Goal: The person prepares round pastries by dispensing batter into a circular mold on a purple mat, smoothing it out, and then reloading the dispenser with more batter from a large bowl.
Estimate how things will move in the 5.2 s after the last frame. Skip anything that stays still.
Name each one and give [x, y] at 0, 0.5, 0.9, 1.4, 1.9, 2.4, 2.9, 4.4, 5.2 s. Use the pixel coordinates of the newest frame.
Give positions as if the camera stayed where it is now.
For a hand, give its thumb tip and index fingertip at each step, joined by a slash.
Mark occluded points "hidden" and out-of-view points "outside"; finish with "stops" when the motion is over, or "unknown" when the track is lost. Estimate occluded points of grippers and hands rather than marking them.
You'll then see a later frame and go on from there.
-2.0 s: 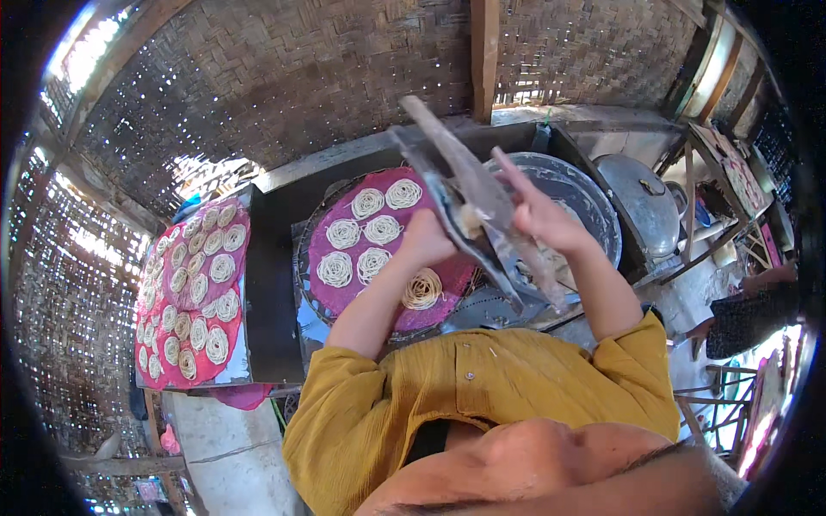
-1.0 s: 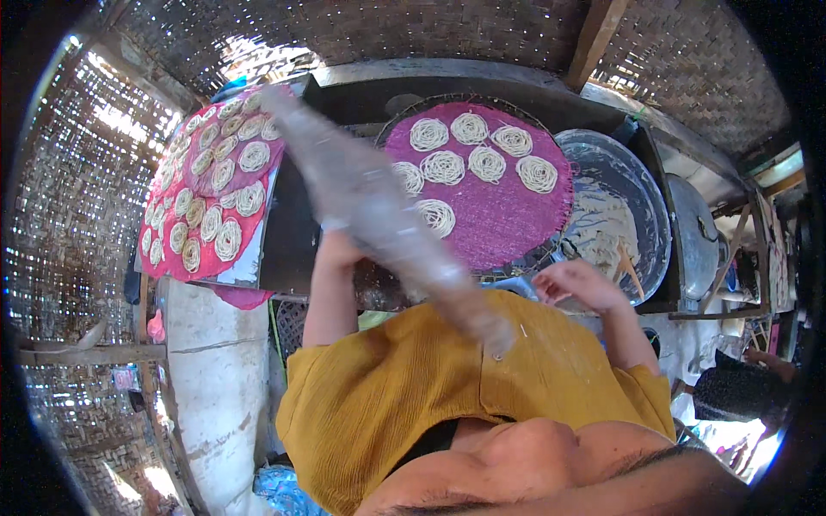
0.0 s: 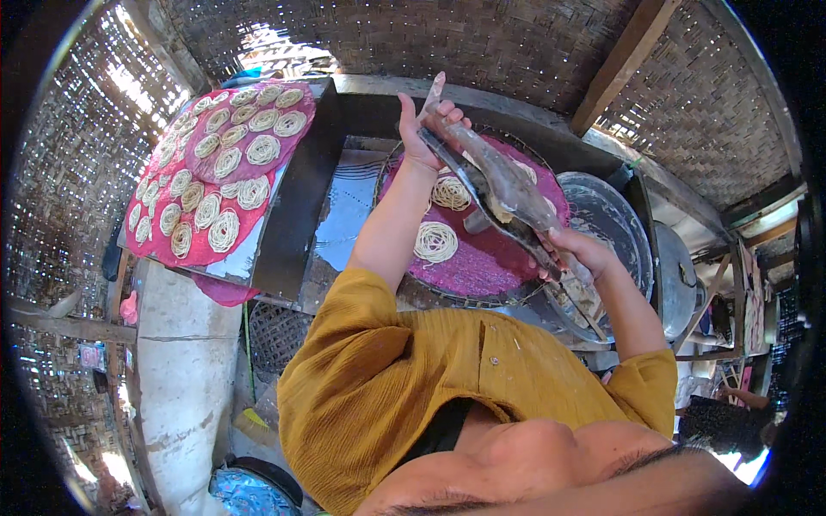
wooden press handle with white plunger: [514, 188] [517, 185] [542, 194] [535, 217] [543, 209] [578, 194] [573, 208] [560, 224] [584, 227]
dark press handle with barrel: [488, 209] [487, 202] [500, 190] [492, 202] [505, 198] [548, 185] [538, 212] [520, 198] [553, 196]
left hand: [396, 95]/[444, 77] [376, 81]/[429, 55] [396, 81]/[446, 57] [400, 92]/[454, 75] [505, 214]/[508, 211] [485, 237]/[489, 209] [448, 61]/[521, 63] [450, 86]/[495, 80] [547, 228]/[547, 229]
right hand: [552, 233]/[532, 244] [562, 250]/[553, 253] [583, 262]/[570, 245] [572, 286]/[556, 264] [577, 277]/[562, 259] [593, 261]/[580, 256] [608, 252]/[573, 280] [593, 273]/[580, 271] [607, 278]/[599, 290]

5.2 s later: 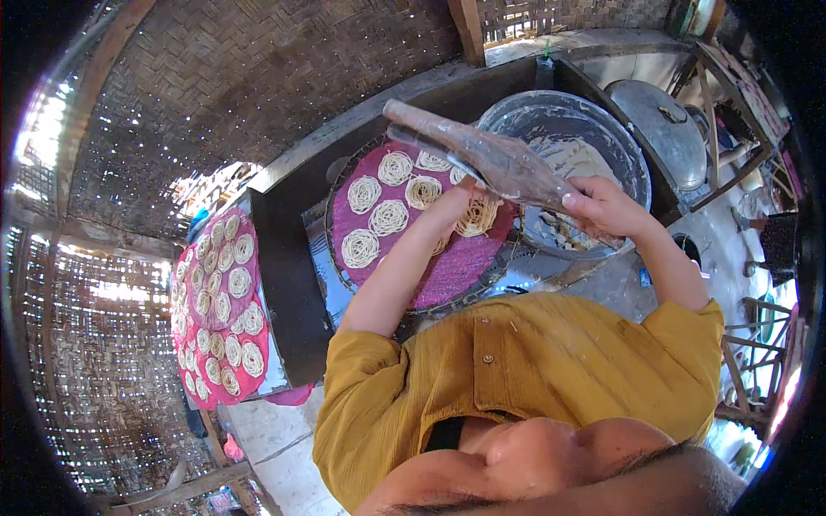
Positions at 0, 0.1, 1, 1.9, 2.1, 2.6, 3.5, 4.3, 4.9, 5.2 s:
wooden press handle with white plunger: [510, 166] [514, 156] [490, 144] [634, 150] [550, 147] [480, 217] [485, 233] [547, 234] [537, 220] [539, 226]
dark press handle with barrel: [458, 163] [468, 156] [476, 167] [487, 193] [402, 176] [335, 235] [370, 212] [540, 153] [528, 147] [543, 158]
wooden-handled dough spatula: hidden hidden hidden [590, 232] [590, 232] [620, 166] [615, 170] [648, 100] [658, 116] [638, 130]
left hand: [489, 184]/[495, 181] [479, 184]/[482, 176] [481, 182]/[464, 169] [528, 201]/[538, 156] [472, 166]/[431, 117] [387, 232]/[353, 196] [430, 213]/[401, 176] [556, 155]/[549, 133] [538, 152]/[537, 134] [562, 165]/[541, 142]
right hand: [563, 200]/[570, 212] [564, 193]/[569, 207] [534, 175]/[535, 193] [703, 148]/[708, 143] [586, 173]/[578, 155] [619, 174]/[617, 172] [615, 177]/[617, 175] [608, 125]/[604, 109] [668, 118]/[670, 105] [604, 151]/[608, 148]

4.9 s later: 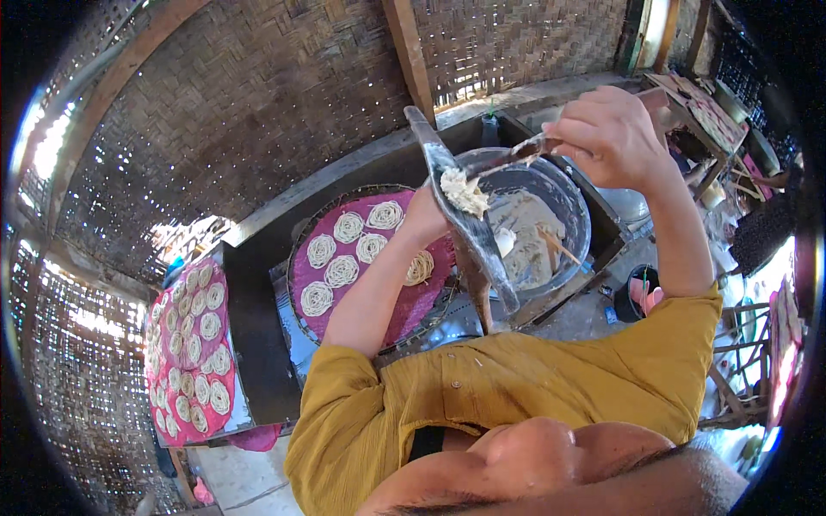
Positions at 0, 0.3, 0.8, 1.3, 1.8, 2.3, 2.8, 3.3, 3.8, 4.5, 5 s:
wooden press handle with white plunger: [472, 264] [473, 270] [492, 264] [491, 264] [493, 264] [422, 255] [465, 222] [408, 185] [416, 202] [374, 142] [322, 373]
dark press handle with barrel: [461, 200] [474, 208] [455, 188] [458, 191] [458, 178] [303, 211] [325, 264] [350, 259] [386, 250] [302, 214] [313, 395]
wooden-handled dough spatula: [536, 147] [532, 165] [512, 197] [517, 182] [514, 178] [557, 233] hidden hidden hidden hidden hidden
left hand: [469, 203]/[469, 188] [490, 212]/[473, 195] [465, 187]/[462, 166] [455, 183]/[457, 172] [463, 182]/[465, 167] [354, 217]/[342, 184] [357, 243]/[352, 192] [376, 270]/[362, 252] [415, 288]/[390, 241] [321, 252]/[290, 208] [321, 393]/[317, 390]
right hand: [566, 149]/[565, 136] [514, 191]/[517, 188] [522, 211]/[522, 197] [533, 195]/[540, 179] [525, 189]/[531, 174] [565, 230]/[573, 214] [503, 228]/[432, 231] [423, 283]/[398, 207] [423, 305]/[396, 229] [413, 262]/[362, 205] [428, 206]/[426, 192]

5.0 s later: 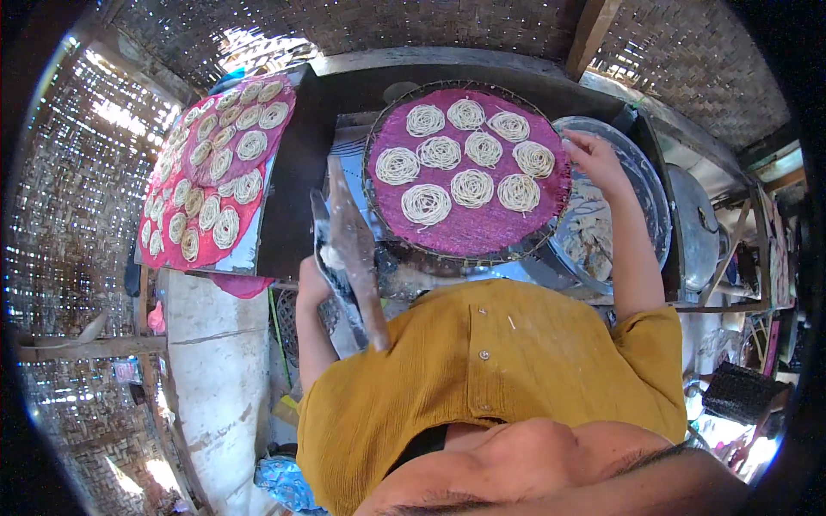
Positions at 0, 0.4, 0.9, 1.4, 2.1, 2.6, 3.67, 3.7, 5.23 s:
wooden press handle with white plunger: [352, 245] [388, 235] [405, 255] stops
dark press handle with barrel: [330, 264] [362, 252] [363, 249] [379, 271] stops
plain purple mesh mat: [469, 170] [465, 168] [461, 166] [465, 168] [462, 169] [404, 148] [171, 197] stops
purple mesh mat with printed lettering: hidden hidden hidden hidden hidden hidden [254, 266] [258, 265] [452, 159]
left hand: [340, 266]/[336, 260] [361, 263]/[347, 257] [350, 216]/[337, 207] [389, 199]/[367, 180] [378, 202]/[370, 188] [290, 177]/[288, 154] [225, 280]/[221, 284] [237, 280]/[231, 283] [353, 252]/[335, 233]
right hand: [563, 146]/[563, 132] [560, 145]/[562, 140] [543, 136]/[553, 138] [537, 134]/[542, 118] [534, 125]/[535, 112] [504, 73]/[485, 58] [228, 114]/[228, 101] [235, 110]/[236, 98] [529, 123]/[539, 98]

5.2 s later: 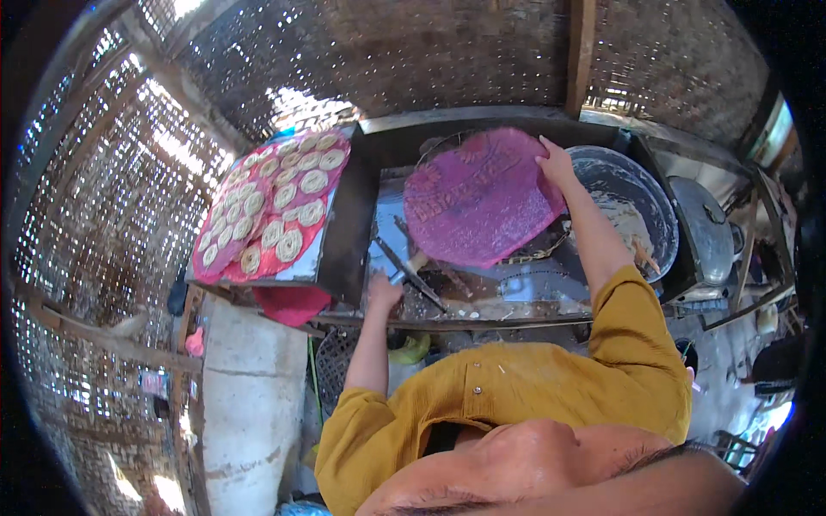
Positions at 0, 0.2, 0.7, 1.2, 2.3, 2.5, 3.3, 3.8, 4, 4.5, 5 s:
wooden press handle with white plunger: [436, 263] [436, 263] [415, 254] [387, 169] [521, 168] [527, 175] [511, 154] [547, 195] [548, 191] [548, 178] [514, 142]
dark press handle with barrel: [409, 273] [407, 273] [393, 262] [351, 176] [494, 187] [496, 191] [480, 152] [509, 196] [511, 192] [514, 169] [490, 148]
left hand: [398, 284]/[382, 269] [404, 290]/[391, 274] [404, 277]/[398, 267] [407, 208]/[390, 189] [417, 123]/[445, 118] [415, 130]/[443, 127] [384, 115]/[406, 112] [448, 125]/[476, 128] [514, 181]/[525, 183] [510, 203]/[520, 216] [385, 112]/[450, 101]
right hand: [538, 157]/[542, 135] [546, 169]/[547, 138] [551, 144]/[558, 121] [445, 255]/[433, 241] [581, 206]/[555, 224] [591, 219]/[571, 238] [587, 225]/[568, 216] [607, 248]/[589, 237] [604, 247]/[585, 235] [596, 235]/[578, 224] [578, 208]/[560, 221]

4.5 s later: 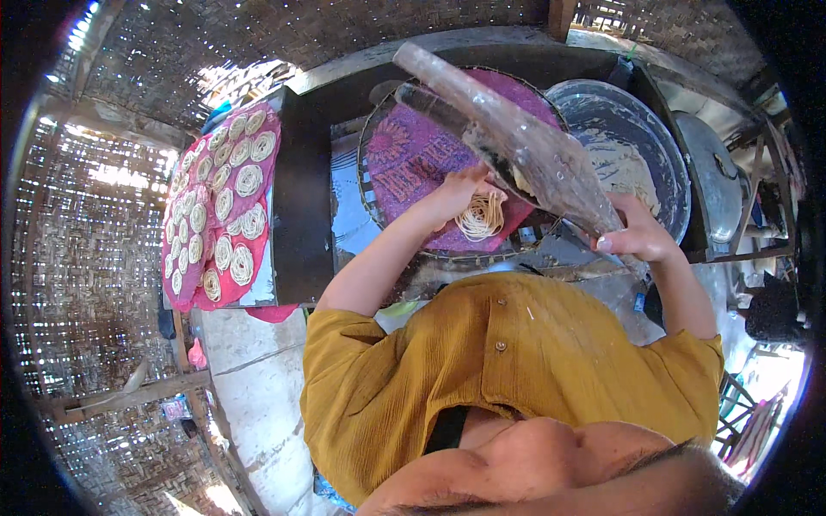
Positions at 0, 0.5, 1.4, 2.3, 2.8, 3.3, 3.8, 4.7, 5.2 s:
wooden press handle with white plunger: [542, 161] [503, 142] [433, 145] [437, 175] [477, 159] [491, 120] [427, 122] [377, 127] [361, 120]
dark press handle with barrel: [490, 155] [467, 171] [408, 175] [394, 192] [425, 168] [449, 134] [401, 159] [346, 154] [324, 146]
left hand: [489, 173]/[503, 183] [293, 95]/[387, 52] [257, 137]/[290, 86] [249, 157]/[277, 110] [440, 158]/[447, 146] [438, 182]/[431, 156] [239, 113]/[284, 58] [216, 146]/[230, 100] [199, 149]/[209, 105]
right hand: [604, 250]/[580, 213] [586, 224]/[557, 218] [515, 180]/[515, 185] [531, 221]/[521, 207] [536, 207]/[527, 198] [541, 174]/[545, 179] [491, 134]/[498, 182] [438, 130]/[469, 148] [424, 127]/[436, 121]

